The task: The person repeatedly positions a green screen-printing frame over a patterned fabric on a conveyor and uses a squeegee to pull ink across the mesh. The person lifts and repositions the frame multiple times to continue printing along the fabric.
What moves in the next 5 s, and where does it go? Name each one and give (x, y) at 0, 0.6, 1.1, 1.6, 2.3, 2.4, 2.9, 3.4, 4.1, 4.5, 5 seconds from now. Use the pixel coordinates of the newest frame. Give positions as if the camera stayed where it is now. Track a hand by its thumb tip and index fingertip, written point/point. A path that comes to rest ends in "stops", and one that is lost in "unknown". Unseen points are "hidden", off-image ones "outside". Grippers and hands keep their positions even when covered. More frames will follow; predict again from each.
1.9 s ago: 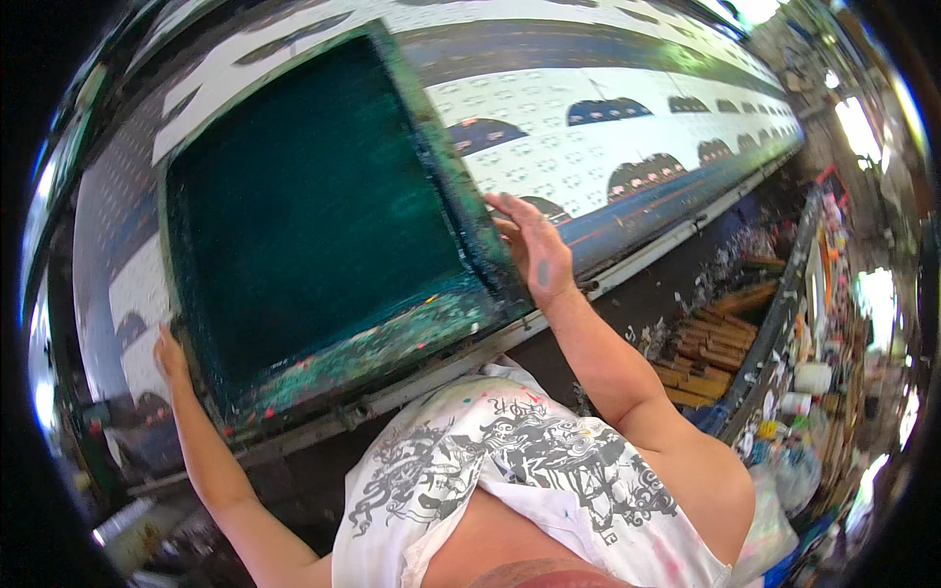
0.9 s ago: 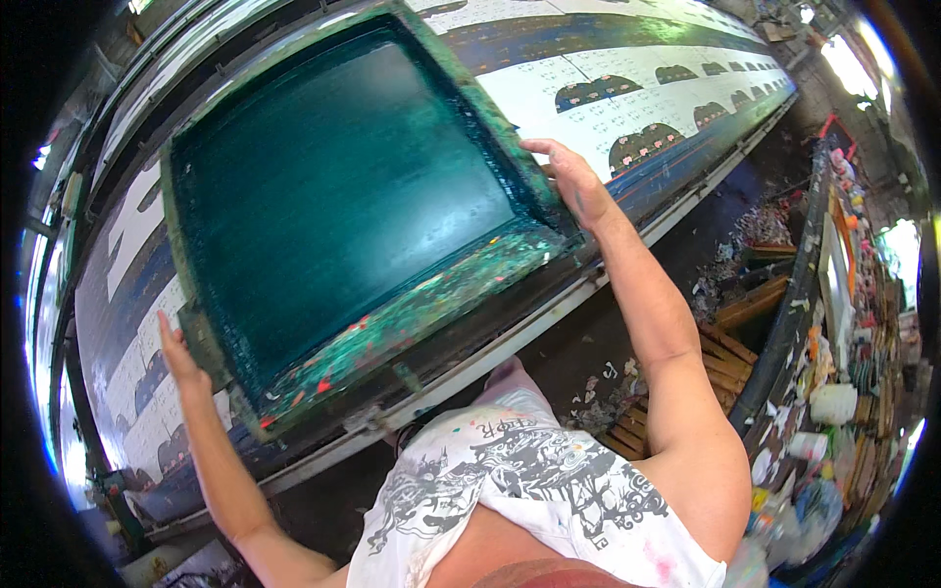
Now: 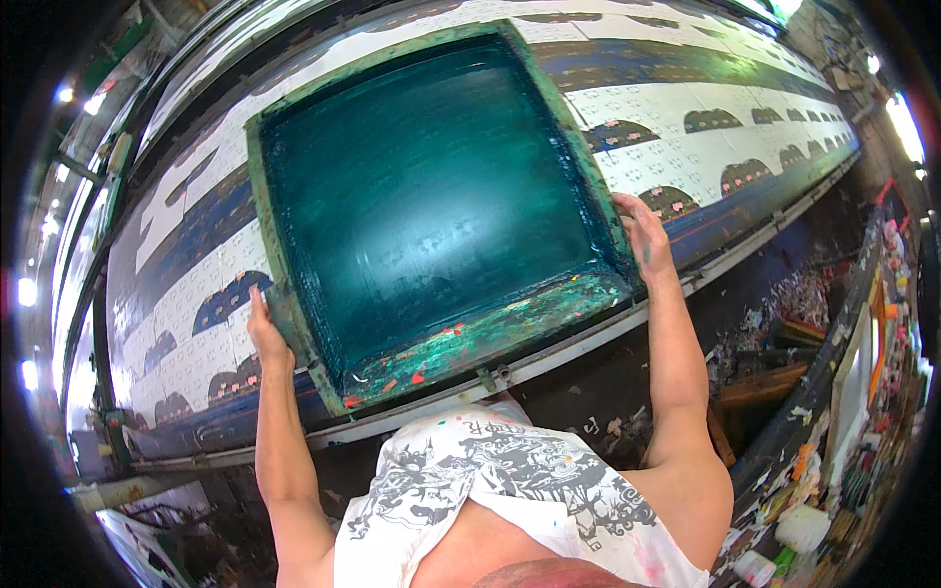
green screen-printing frame: (434, 218) (433, 216) (431, 232) (420, 244) (423, 226) (422, 228) (423, 227) (421, 228) (431, 223) (441, 214) (445, 219)
paint-stained squeegee: (488, 335) (475, 338) (468, 326) (467, 341) (412, 160) (404, 141) (404, 140) (398, 120) (459, 280) (475, 327) (482, 329)
left hand: (254, 291)/(283, 292) (278, 284)/(301, 296) (288, 271)/(305, 292) (294, 269)/(299, 275) (284, 289)/(288, 294) (283, 292)/(288, 297) (283, 295)/(287, 303) (284, 300)/(287, 304) (286, 280)/(291, 281) (290, 277)/(291, 279) (268, 289)/(268, 296)
right hand: (639, 208)/(614, 196) (552, 320)/(536, 298) (500, 315)/(476, 307) (503, 332)/(473, 321) (423, 157)/(403, 155) (416, 139)/(396, 137) (414, 134)/(395, 135) (408, 121)/(391, 117) (471, 283)/(455, 272) (464, 353)/(465, 315) (596, 231)/(596, 204)

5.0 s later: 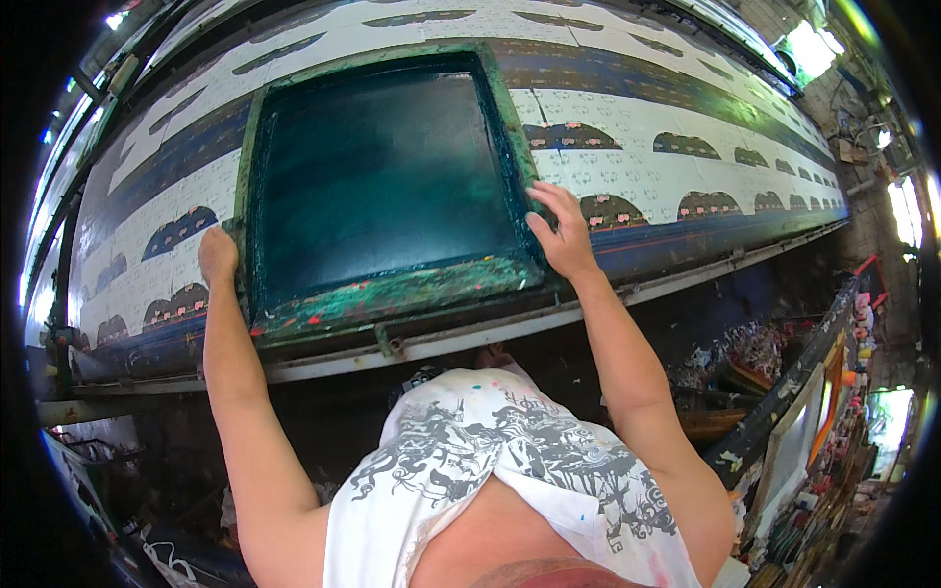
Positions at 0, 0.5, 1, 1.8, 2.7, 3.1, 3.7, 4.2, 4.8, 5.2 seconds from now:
green screen-printing frame: (385, 184) (389, 183) (407, 182) (613, 144) (707, 156) (706, 155) (676, 166) (689, 168) (685, 160) (676, 163)
paint-stained squeegee: (394, 294) (402, 299) (418, 291) (670, 223) (743, 230) (741, 226) (713, 238) (714, 233) (697, 165) (674, 97)
left hand: (217, 226)/(216, 234) (211, 238)/(210, 248) (212, 233)/(216, 249) (359, 120)/(387, 155) (598, 147)/(603, 170) (598, 149)/(601, 167) (592, 154)/(582, 174) (614, 146)/(590, 154) (610, 153)/(590, 161) (599, 165)/(587, 176)
right hand: (526, 218)/(532, 191) (575, 214)/(557, 201) (589, 199)/(561, 183) (721, 170)/(707, 155) (766, 199)/(754, 190) (758, 201)/(754, 190) (734, 241)/(728, 228) (732, 233)/(719, 224) (700, 168)/(689, 158) (664, 102)/(651, 93)

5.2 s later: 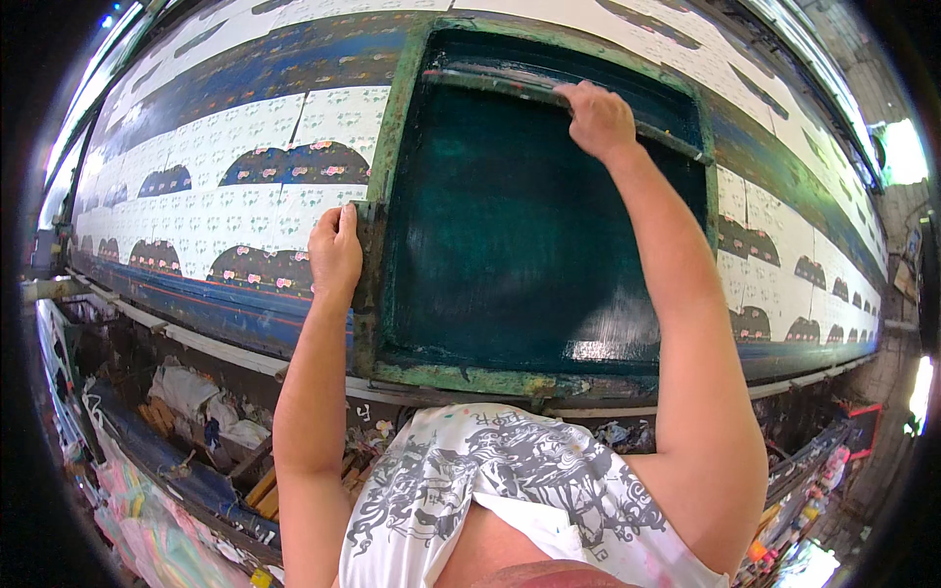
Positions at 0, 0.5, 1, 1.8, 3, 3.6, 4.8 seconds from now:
green screen-printing frame: (547, 213) (542, 211) (539, 225) (556, 208) (583, 230) (640, 221) (813, 288)
paint-stained squeegee: (570, 100) (571, 74) (559, 189) (541, 353) (546, 355) (585, 377) (794, 362)
left hand: (347, 205)/(348, 213) (338, 208)/(342, 228) (345, 193)/(350, 203) (358, 171)/(354, 174) (298, 188)/(291, 197) (289, 161)/(302, 173) (759, 258)/(740, 267)
right hand: (578, 108)/(558, 90) (575, 81)/(562, 64) (569, 200)/(556, 178) (521, 370)/(535, 335) (744, 332)/(723, 300) (778, 362)/(763, 314) (835, 332)/(829, 316)

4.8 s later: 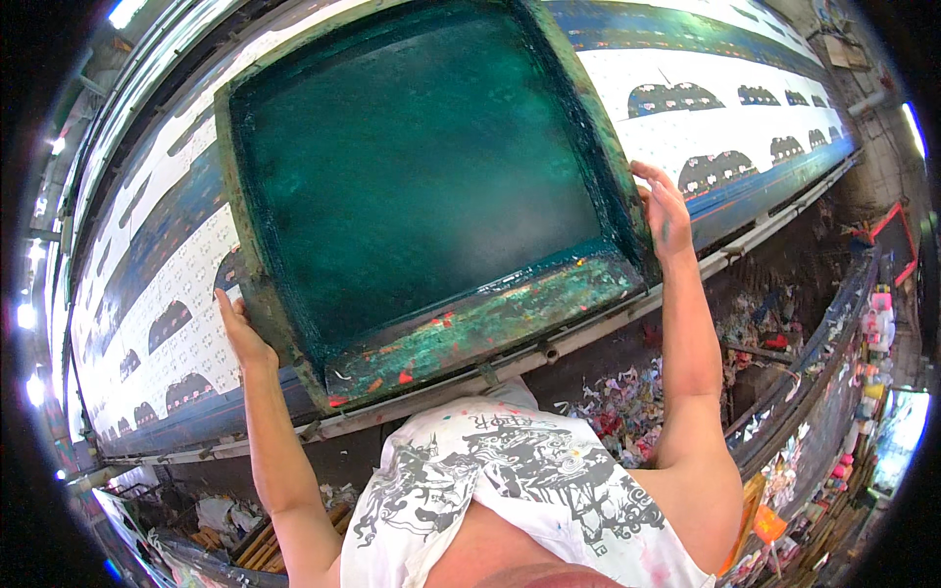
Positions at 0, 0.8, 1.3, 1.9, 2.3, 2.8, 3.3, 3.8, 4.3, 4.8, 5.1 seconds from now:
green screen-printing frame: (426, 184) (446, 190) (451, 195) (448, 198) (446, 187) (438, 186) (441, 195) (452, 192) (466, 177) (479, 178) (469, 178)
paint-stained squeegee: (485, 326) (489, 319) (493, 301) (496, 301) (453, 191) (412, 69) (417, 77) (470, 226) (503, 307) (527, 298) (527, 302)
left hand: (218, 287)/(257, 287) (252, 266)/(284, 262) (280, 246)/(304, 262) (309, 241)/(306, 245) (304, 254)/(299, 257) (303, 271)/(296, 272) (281, 274)/(292, 283) (281, 256)/(290, 264) (278, 246)/(280, 249) (259, 268)/(259, 284) (254, 281)/(254, 297)
right hand: (657, 184)/(631, 165) (614, 237)/(607, 213) (537, 302)/(511, 289) (536, 300)/(499, 287) (477, 188)/(446, 181) (425, 69)/(403, 67) (429, 81)/(409, 74) (487, 220)/(464, 215) (504, 326)/(494, 295) (651, 201)/(642, 168) (655, 182)/(639, 158)

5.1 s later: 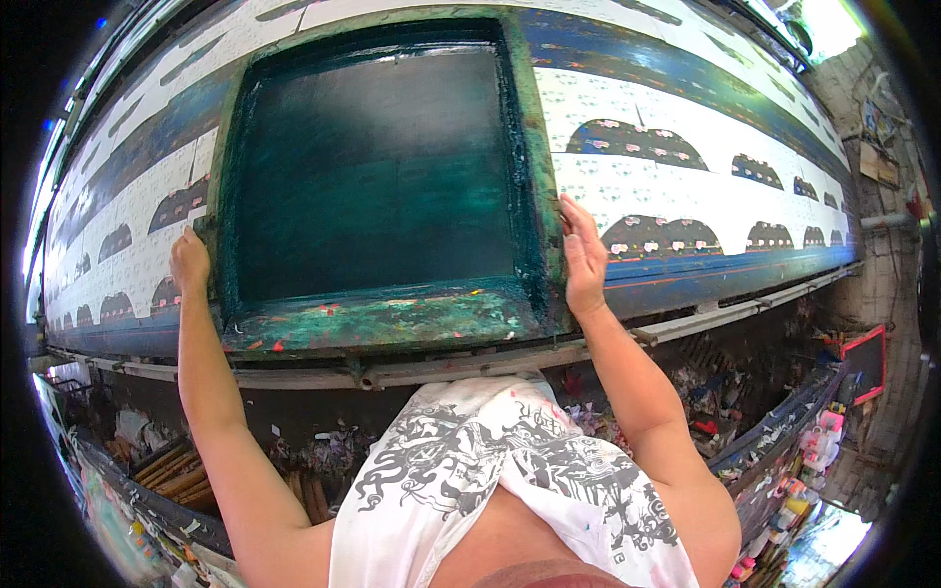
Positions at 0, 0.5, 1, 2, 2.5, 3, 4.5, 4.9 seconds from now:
green screen-printing frame: (379, 179) (385, 181) (462, 166) (751, 187) (754, 184) (711, 185) stops
paint-stained squeegee: (385, 320) (379, 324) (476, 305) (763, 277) (762, 276) (731, 281) (726, 131) (717, 86)
left hand: (188, 225)/(188, 238) (192, 234)/(189, 243) (186, 198)/(214, 209) (618, 160)/(628, 185) (646, 168)/(646, 186) (634, 166)/(619, 180) (640, 184)/(625, 184) (633, 185)/(622, 203)
right hand: (573, 233)/(567, 202) (605, 224)/(586, 197) (683, 194)/(659, 165) (808, 225)/(793, 210) (805, 227)/(793, 214) (764, 295)/(767, 281) (727, 137)/(717, 123) (713, 88)/(701, 75)

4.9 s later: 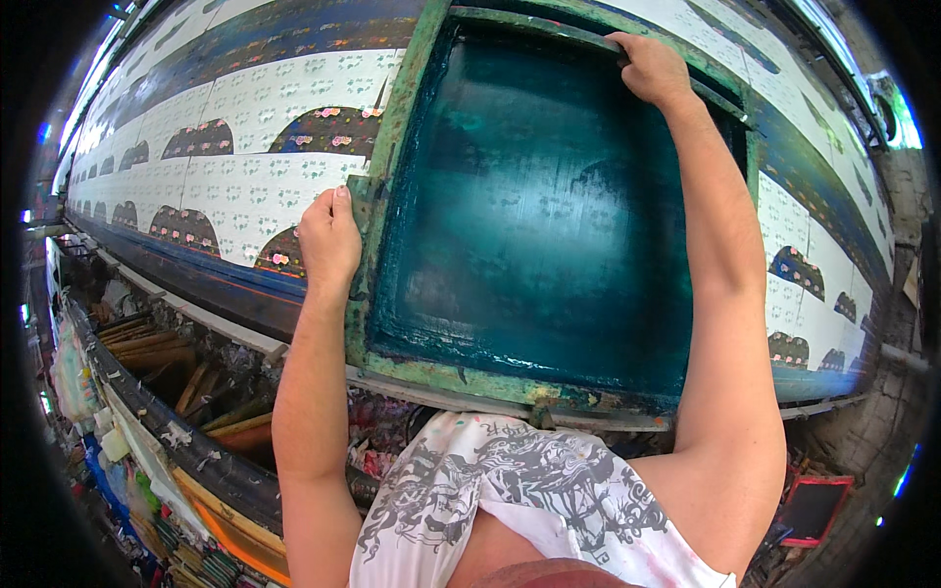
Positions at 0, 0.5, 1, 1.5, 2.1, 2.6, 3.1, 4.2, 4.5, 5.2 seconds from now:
green screen-printing frame: (559, 209) (557, 216) (573, 211) (580, 187) (596, 218) (604, 224) (654, 244) (828, 318) (834, 317) (808, 296)
paint-stained squeegee: (610, 47) (604, 114) (555, 312) (553, 364) (548, 360) (553, 369) (595, 366) (798, 394) (804, 392) (801, 387)
left hand: (341, 188)/(345, 208) (338, 180)/(342, 200) (353, 162)/(357, 175) (342, 152)/(340, 156) (309, 169)/(303, 177) (306, 170)/(304, 177) (321, 139)/(336, 171) (758, 286)/(750, 301) (777, 291)/(765, 303) (777, 285)/(755, 283)
right hand: (626, 58)/(605, 36) (614, 125)/(604, 102) (578, 325)/(570, 303) (537, 392)/(549, 355) (737, 322)/(742, 288) (777, 332)/(762, 295) (818, 337)/(802, 291) (855, 349)/(849, 331) (857, 351)/(851, 334) (803, 400)/(810, 390)

